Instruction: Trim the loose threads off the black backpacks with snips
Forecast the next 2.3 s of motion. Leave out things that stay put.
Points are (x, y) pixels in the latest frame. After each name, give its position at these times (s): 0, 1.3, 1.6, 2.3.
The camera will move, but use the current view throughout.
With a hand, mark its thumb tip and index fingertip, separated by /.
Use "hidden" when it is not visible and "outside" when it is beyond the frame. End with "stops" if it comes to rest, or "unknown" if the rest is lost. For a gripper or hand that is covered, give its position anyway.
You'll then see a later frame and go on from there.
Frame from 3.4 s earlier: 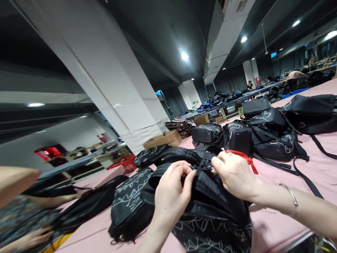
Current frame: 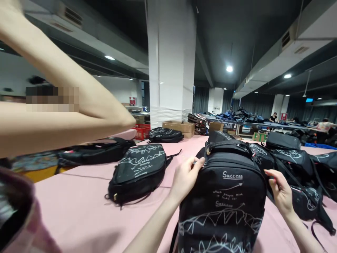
black backpack with white doodle print: (222, 200) (210, 199) (222, 202) (251, 209)
thread snips with red ribbon: (270, 177) hidden hidden (274, 156)
left hand: (204, 160)/(201, 170) outside unknown

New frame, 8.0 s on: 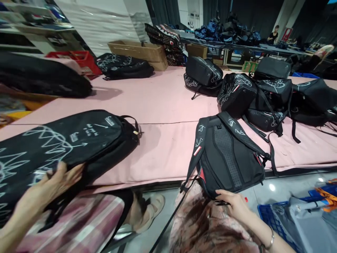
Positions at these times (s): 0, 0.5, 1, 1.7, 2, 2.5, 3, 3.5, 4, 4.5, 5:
black backpack with white doodle print: (226, 155) (227, 155) (230, 156) (230, 153) (228, 152) (220, 153) (217, 152) (217, 154) (219, 152) (221, 153) (223, 151)
thread snips with red ribbon: (222, 203) (224, 199) (240, 197) (248, 189) (275, 183) (259, 186) (256, 184) (254, 183) (258, 178) (258, 178) (252, 183)
right hand: (225, 205)/(216, 199) (232, 204)/(217, 197) (233, 195)/(230, 193) (244, 186)/(242, 191) (268, 180)/(269, 175) (250, 185)/(252, 179) (247, 182)/(248, 179) (248, 181)/(247, 182) (252, 179)/(251, 184) (256, 179)/(253, 178) (255, 186)/(252, 183)

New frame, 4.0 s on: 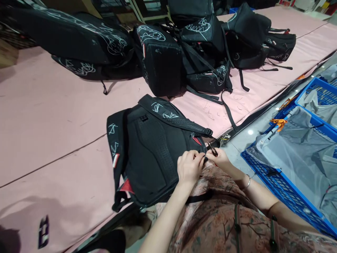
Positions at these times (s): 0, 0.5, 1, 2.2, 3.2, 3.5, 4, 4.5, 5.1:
black backpack with white doodle print: (154, 151) (157, 150) (159, 147) (160, 150) (160, 149) (161, 150) (160, 149) (157, 152) (152, 155)
thread snips with red ribbon: (213, 150) (214, 148) (211, 156) (211, 158) (210, 159) (212, 156) (206, 157) (205, 158) (201, 160)
left hand: (203, 157)/(202, 155) (202, 153)/(202, 156) (201, 153)/(202, 157) (203, 160)/(202, 158) (200, 158)/(201, 160) (202, 161)/(201, 164) (201, 167)/(200, 170) (201, 165)/(199, 167) (138, 215)/(143, 221)
right hand: (207, 155)/(209, 158) (212, 151)/(210, 150) (214, 157)/(212, 155) (216, 160)/(213, 157) (213, 159)/(211, 158) (216, 157)/(213, 157) (202, 161)/(200, 157) (203, 162)/(198, 156) (199, 163)/(196, 160)

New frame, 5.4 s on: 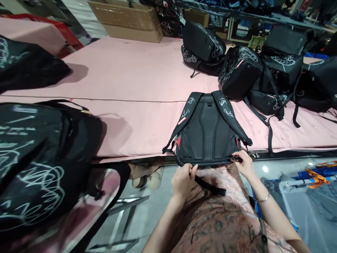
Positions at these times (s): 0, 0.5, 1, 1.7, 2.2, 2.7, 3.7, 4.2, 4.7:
black backpack with white doodle print: (207, 131) (207, 131) (209, 131) (211, 132) (212, 135) (217, 136) (210, 141) (208, 144) (210, 141)
thread snips with red ribbon: (237, 159) (249, 155) (244, 158) (243, 158) (246, 162) (273, 145) (248, 154) (261, 153) (244, 150)
left hand: (194, 167)/(190, 173) (230, 158)/(233, 151) (231, 153)/(233, 151) (232, 159)/(235, 156) (227, 169)/(238, 163) (229, 173)/(234, 168) unknown
right hand: (235, 160)/(232, 156) (242, 156)/(242, 150) (238, 157)/(240, 152) (235, 160)/(240, 154) (242, 162)/(240, 158) (262, 143)/(256, 145) (242, 155)/(241, 153) (257, 154)/(257, 148) (240, 153)/(244, 150)

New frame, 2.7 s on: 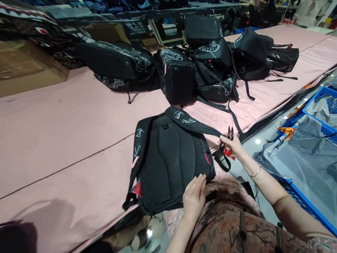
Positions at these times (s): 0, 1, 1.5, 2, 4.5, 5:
black backpack with white doodle print: (171, 160) (170, 167) (173, 168) (171, 166) (153, 185) (160, 175)
thread snips with red ribbon: (230, 134) (214, 155) (227, 146) (211, 152) hidden hidden
right hand: (218, 139)/(217, 143) (207, 162)/(209, 157) (225, 148)/(222, 143) (209, 157)/(212, 151) unknown

